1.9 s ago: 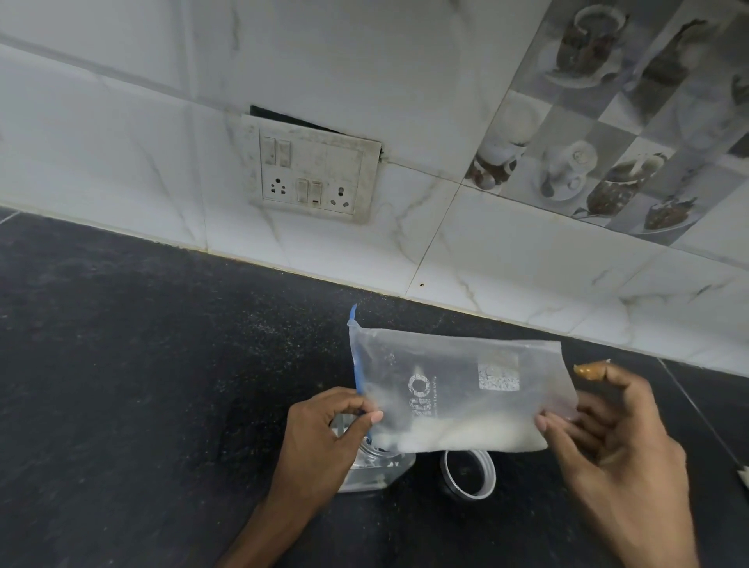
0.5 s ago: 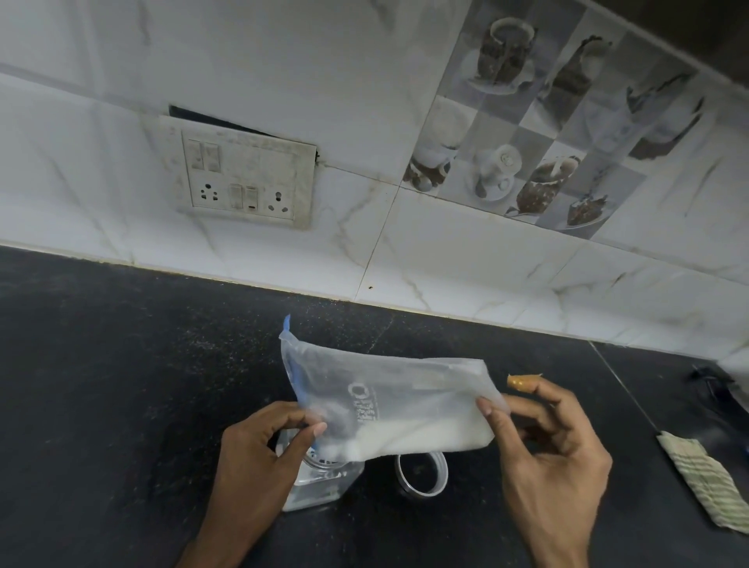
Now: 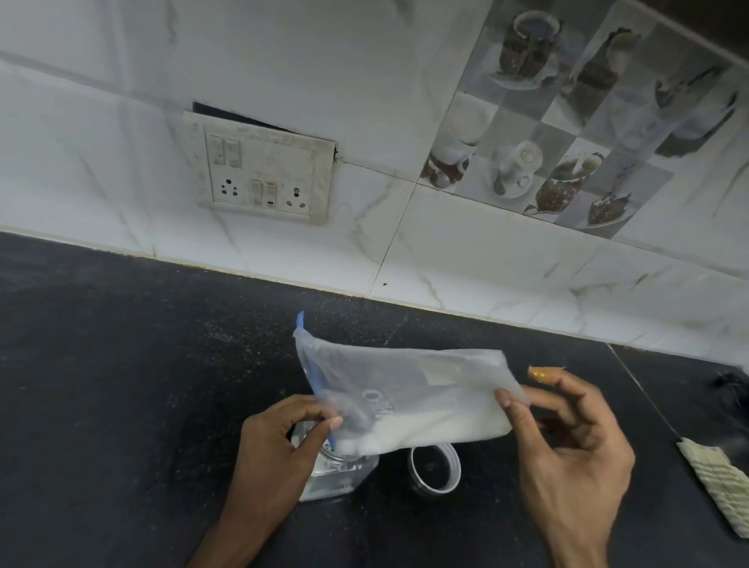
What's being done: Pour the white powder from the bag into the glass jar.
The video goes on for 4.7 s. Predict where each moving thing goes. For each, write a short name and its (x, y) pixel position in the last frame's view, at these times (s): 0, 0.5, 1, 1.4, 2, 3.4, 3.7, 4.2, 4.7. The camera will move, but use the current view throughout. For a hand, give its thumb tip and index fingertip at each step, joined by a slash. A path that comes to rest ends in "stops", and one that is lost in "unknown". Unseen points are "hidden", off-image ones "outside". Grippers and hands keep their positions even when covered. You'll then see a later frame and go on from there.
right hand: (499, 398)/(533, 376) (500, 388)/(537, 375) (500, 387)/(534, 373) (507, 387)/(543, 378) (501, 385)/(536, 376) (512, 397)/(578, 366) (505, 394)/(566, 364) (508, 394)/(564, 364) (506, 395)/(554, 363)

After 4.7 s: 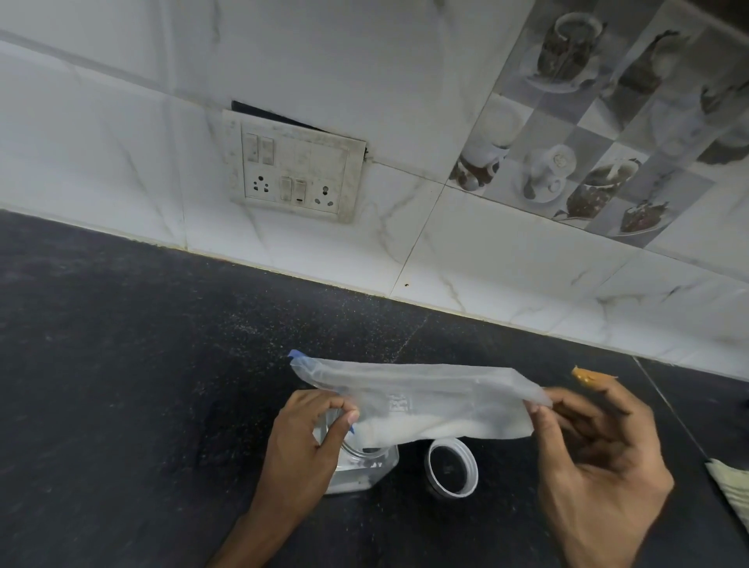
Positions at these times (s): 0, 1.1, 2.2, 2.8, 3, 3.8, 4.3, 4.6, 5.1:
clear plastic zip bag with blue seal: (427, 401) (439, 400) (424, 397) (431, 390) (434, 392) (430, 398) (439, 393) (442, 397) (434, 393)
right hand: (535, 402)/(589, 372) (526, 415)/(573, 396) (506, 420)/(550, 395) (501, 425)/(547, 402) (505, 422)/(546, 403) (504, 426)/(556, 409) (515, 420)/(555, 409) (524, 422)/(559, 414) (527, 418)/(564, 407)

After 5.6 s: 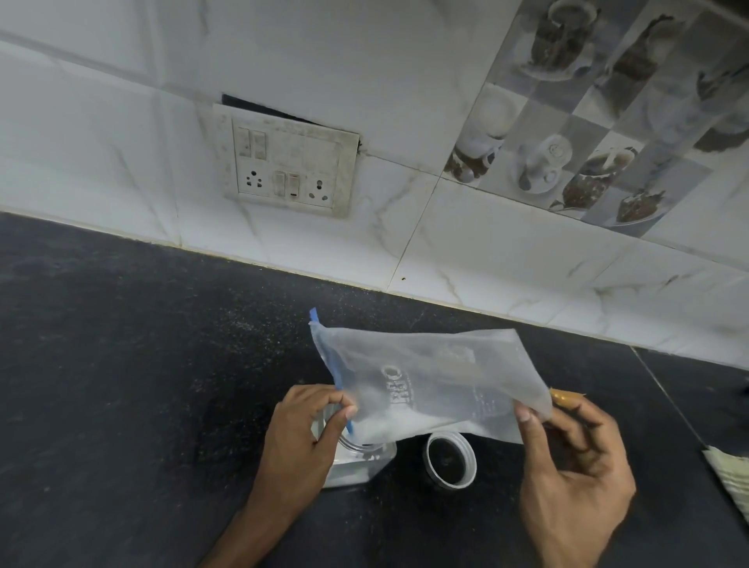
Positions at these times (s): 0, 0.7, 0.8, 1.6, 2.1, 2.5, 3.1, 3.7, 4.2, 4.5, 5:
clear plastic zip bag with blue seal: (432, 383) (442, 395) (432, 385) (436, 386) (445, 394) (438, 388) (423, 383) (443, 393) (435, 383) (444, 391) (428, 384)

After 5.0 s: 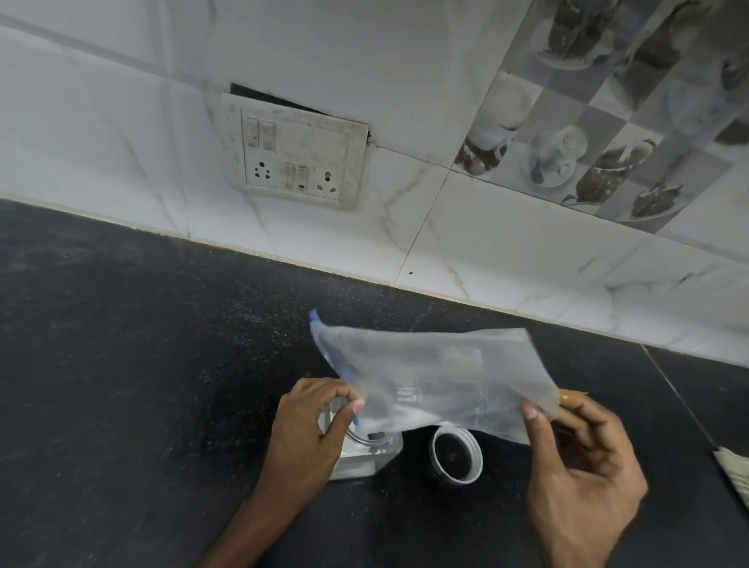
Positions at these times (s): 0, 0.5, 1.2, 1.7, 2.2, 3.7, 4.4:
clear plastic zip bag with blue seal: (437, 379) (442, 381) (451, 386) (443, 383) (445, 380) (441, 364) (446, 361)
right hand: (533, 402)/(568, 395) (536, 404)/(567, 396) (543, 405)/(578, 400) (538, 403)/(573, 396) (542, 407)/(573, 397) (500, 409)/(544, 384) (512, 407)/(560, 379)

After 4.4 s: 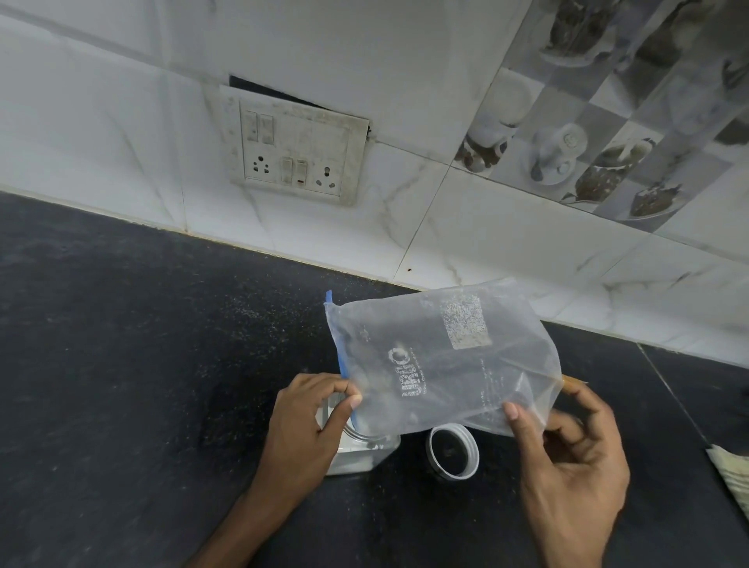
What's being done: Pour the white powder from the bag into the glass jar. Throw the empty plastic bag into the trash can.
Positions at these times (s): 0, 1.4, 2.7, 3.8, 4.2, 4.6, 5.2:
clear plastic zip bag with blue seal: (445, 357) (433, 382) (421, 374) (455, 387) (461, 409) (441, 410) (410, 423)
left hand: (357, 395)/(362, 397) (357, 394)/(360, 393) (355, 393)/(358, 396) (358, 392)/(360, 396) (391, 361)/(390, 365) (383, 415)/(339, 289) (314, 386)/(344, 385)
right hand: (510, 403)/(558, 376) (513, 408)/(559, 388) (512, 407)/(540, 401) (522, 414)/(558, 409) (495, 484)/(598, 396) (450, 458)/(463, 446) (457, 484)/(533, 413)

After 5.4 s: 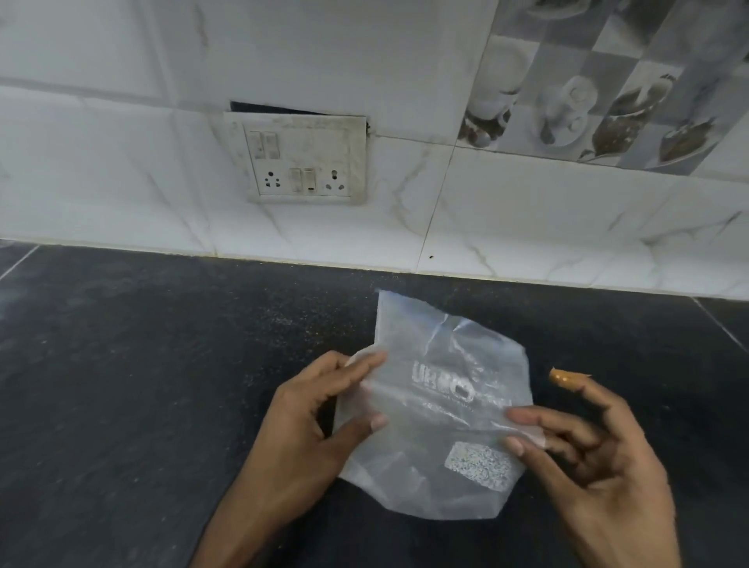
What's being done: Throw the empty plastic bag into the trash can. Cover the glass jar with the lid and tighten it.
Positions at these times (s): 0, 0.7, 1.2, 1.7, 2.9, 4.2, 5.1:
clear plastic zip bag with blue seal: (439, 410) (456, 446) (458, 525) (457, 555) outside hidden hidden
round metal-rimmed jar lid: (498, 431) (498, 431) (498, 431) (498, 431) (498, 431) (498, 431) (404, 391)
square glass jar: (401, 430) (401, 430) (401, 430) (401, 430) (401, 430) (401, 430) (401, 414)
left hand: (381, 411)/(391, 359) (358, 405)/(412, 370) (430, 486)/(434, 466) outside/(396, 538) outside (445, 446)/(398, 347) (429, 426)/(377, 343)
right hand: (508, 444)/(556, 374) (463, 448)/(468, 439) (519, 526)/(493, 512) (476, 546)/(485, 536) outside (453, 446)/(483, 381) (383, 411)/(417, 388)

